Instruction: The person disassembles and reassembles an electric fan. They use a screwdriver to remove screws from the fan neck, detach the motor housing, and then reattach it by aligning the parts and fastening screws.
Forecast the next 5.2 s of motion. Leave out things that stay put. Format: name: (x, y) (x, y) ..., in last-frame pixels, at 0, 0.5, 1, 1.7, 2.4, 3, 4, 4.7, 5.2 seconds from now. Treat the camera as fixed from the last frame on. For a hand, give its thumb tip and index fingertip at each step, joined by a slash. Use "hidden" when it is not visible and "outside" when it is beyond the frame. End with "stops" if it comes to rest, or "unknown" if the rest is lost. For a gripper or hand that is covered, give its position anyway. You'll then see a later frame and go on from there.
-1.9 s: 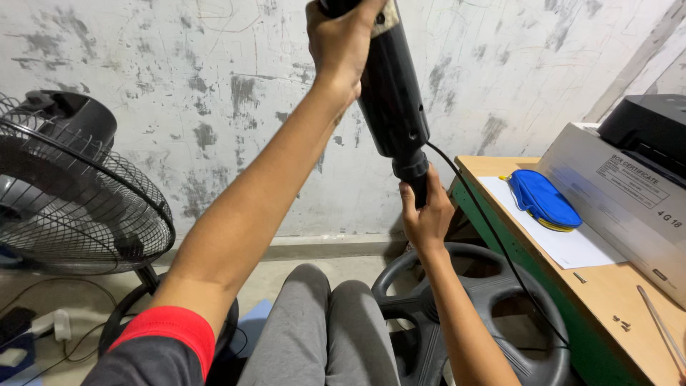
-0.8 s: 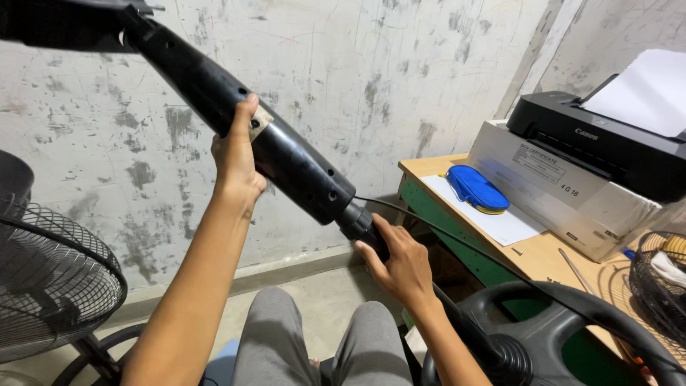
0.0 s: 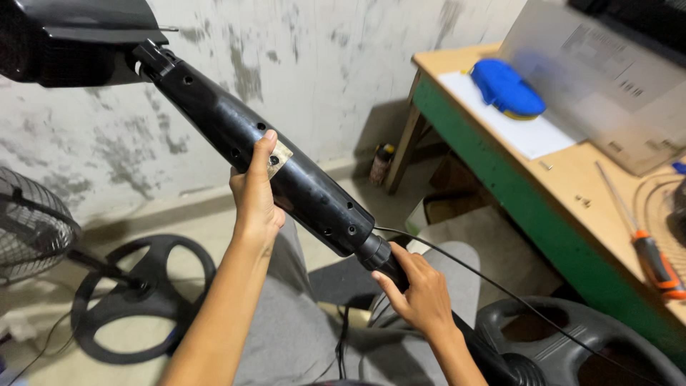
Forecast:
black pedestal fan without grille: (313, 198) (305, 245) (315, 275) (326, 277) (326, 278) (324, 280) (324, 279) (324, 278) (323, 274)
left hand: (269, 139)/(263, 136) (264, 200)/(270, 205) (279, 237)/(287, 241) (306, 285)/(298, 284) (338, 313)/(353, 265) (339, 315)/(349, 269) (343, 315)/(354, 268) (338, 315)/(354, 268) (327, 310)/(352, 267)
right hand: (376, 274)/(392, 243) (367, 302)/(380, 277) (372, 332)/(385, 304) (364, 322)/(382, 302) (365, 328)/(378, 299) (369, 325)/(379, 303) (365, 325)/(377, 299) stops

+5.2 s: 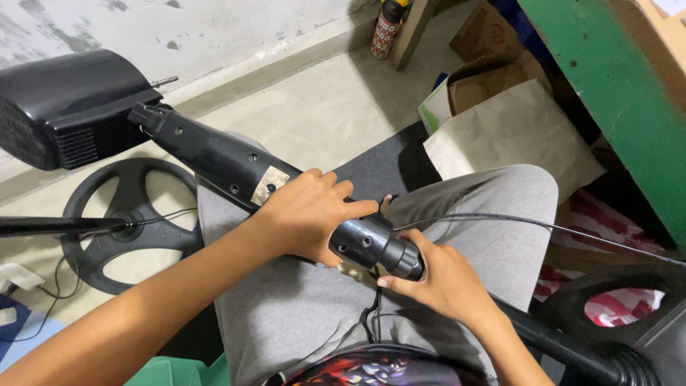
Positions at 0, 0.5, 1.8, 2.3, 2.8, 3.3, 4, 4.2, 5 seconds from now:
long silver screw: hidden hidden (674, 25) (650, 46) (563, 83) (383, 243) hidden hidden (368, 242)
left hand: (335, 266)/(367, 208) (343, 271)/(376, 209) (341, 270)/(366, 218) (366, 276)/(371, 210) (368, 277)/(370, 213) (368, 276)/(370, 213) stops
right hand: (380, 283)/(399, 236) (396, 279)/(403, 237) (463, 238)/(465, 218) (657, 51)/(653, 41) (571, 94)/(565, 91) (394, 246)/(385, 221) (374, 260)/(358, 239) (377, 259)/(363, 240) (378, 235)/(400, 218)

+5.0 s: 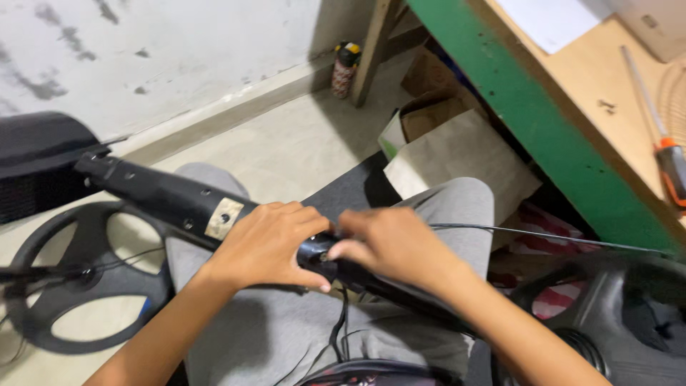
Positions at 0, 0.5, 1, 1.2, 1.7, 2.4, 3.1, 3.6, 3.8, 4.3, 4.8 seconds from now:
black pedestal fan without grille: (279, 243) (281, 250) (260, 262) (260, 262) (262, 265) (264, 277) (255, 326) stops
orange and black screwdriver: (663, 142) (659, 139) outside (531, 136) hidden hidden hidden hidden hidden hidden hidden
left hand: (324, 290)/(322, 231) (328, 295)/(330, 220) (298, 198)/(281, 128) (330, 186)/(310, 112) (337, 240)/(351, 220) (341, 250)/(347, 228) (502, 109)/outside unknown
right hand: (335, 251)/(355, 234) (647, 181)/outside (679, 113)/outside (658, 55)/outside (471, 54)/outside (383, 170)/outside (333, 229)/(319, 218) (314, 233)/(319, 225) (320, 239)/(318, 227) (326, 236)/(319, 216) (317, 248)/(299, 227)

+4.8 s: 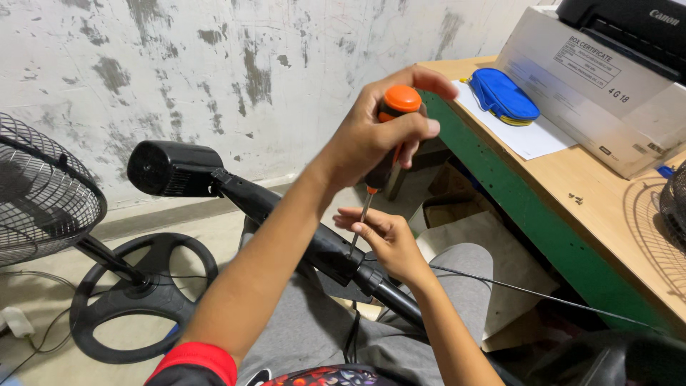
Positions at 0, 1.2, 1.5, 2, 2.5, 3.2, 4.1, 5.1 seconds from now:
left hand: (447, 124)/(455, 97) (435, 114)/(418, 68) (428, 106)/(417, 70) (437, 106)/(429, 85) (436, 104)/(430, 88) (437, 122)/(426, 94) (432, 124)/(420, 94) (430, 107)/(409, 78)
right hand: (355, 227)/(346, 216) (345, 224)/(353, 223) (359, 228)/(355, 218) (352, 235)/(354, 228) (347, 257)/(349, 248) (349, 228)/(360, 222) (353, 229)/(351, 223) (353, 246)/(348, 242)

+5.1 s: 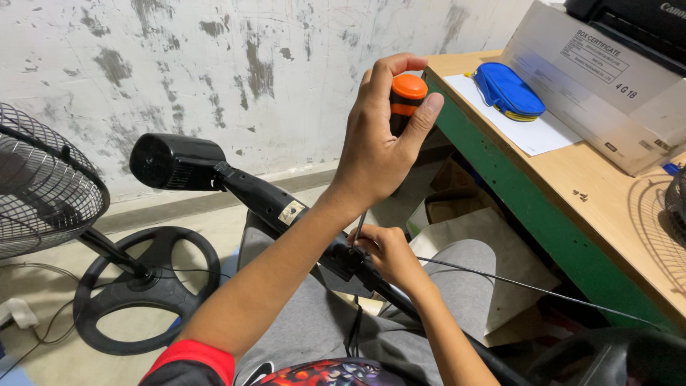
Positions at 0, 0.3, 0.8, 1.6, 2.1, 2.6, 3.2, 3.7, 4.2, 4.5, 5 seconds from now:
left hand: (441, 101)/(419, 71) (441, 102)/(422, 73) (438, 104)/(416, 75) (434, 90)/(409, 70) (434, 102)/(423, 68) (429, 102)/(419, 74) (430, 114)/(422, 83) (452, 120)/(436, 94) (436, 106)/(421, 83) (424, 138)/(417, 134) (446, 102)/(415, 125)
right hand: (356, 243)/(351, 239) (357, 244)/(352, 239) (355, 242)/(358, 239) (355, 235)/(352, 228) (351, 237)/(344, 229) (349, 237)/(338, 226) (362, 229)/(352, 225) (365, 231)/(354, 222) (361, 230)/(353, 227) (359, 232)/(352, 224) (357, 227)/(350, 222)

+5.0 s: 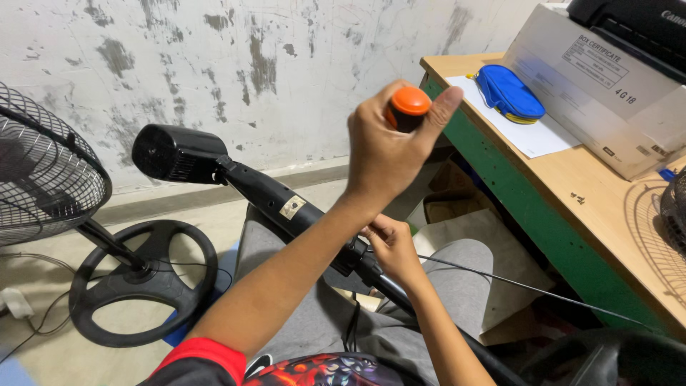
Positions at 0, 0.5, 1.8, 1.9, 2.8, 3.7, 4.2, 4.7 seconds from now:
orange and black screwdriver: (383, 169) (392, 173) (394, 173) (394, 172) (376, 156) (378, 176) (386, 181) (385, 184)
left hand: (453, 103)/(422, 126) (461, 130)/(426, 139) (453, 123)/(425, 140) (454, 133)/(427, 145) (426, 97)/(415, 96) (442, 100)/(407, 136) (447, 142)/(414, 152) (443, 156)/(412, 156)
right hand: (359, 227)/(352, 221) (364, 226)/(358, 224) (338, 277)/(366, 246) stops

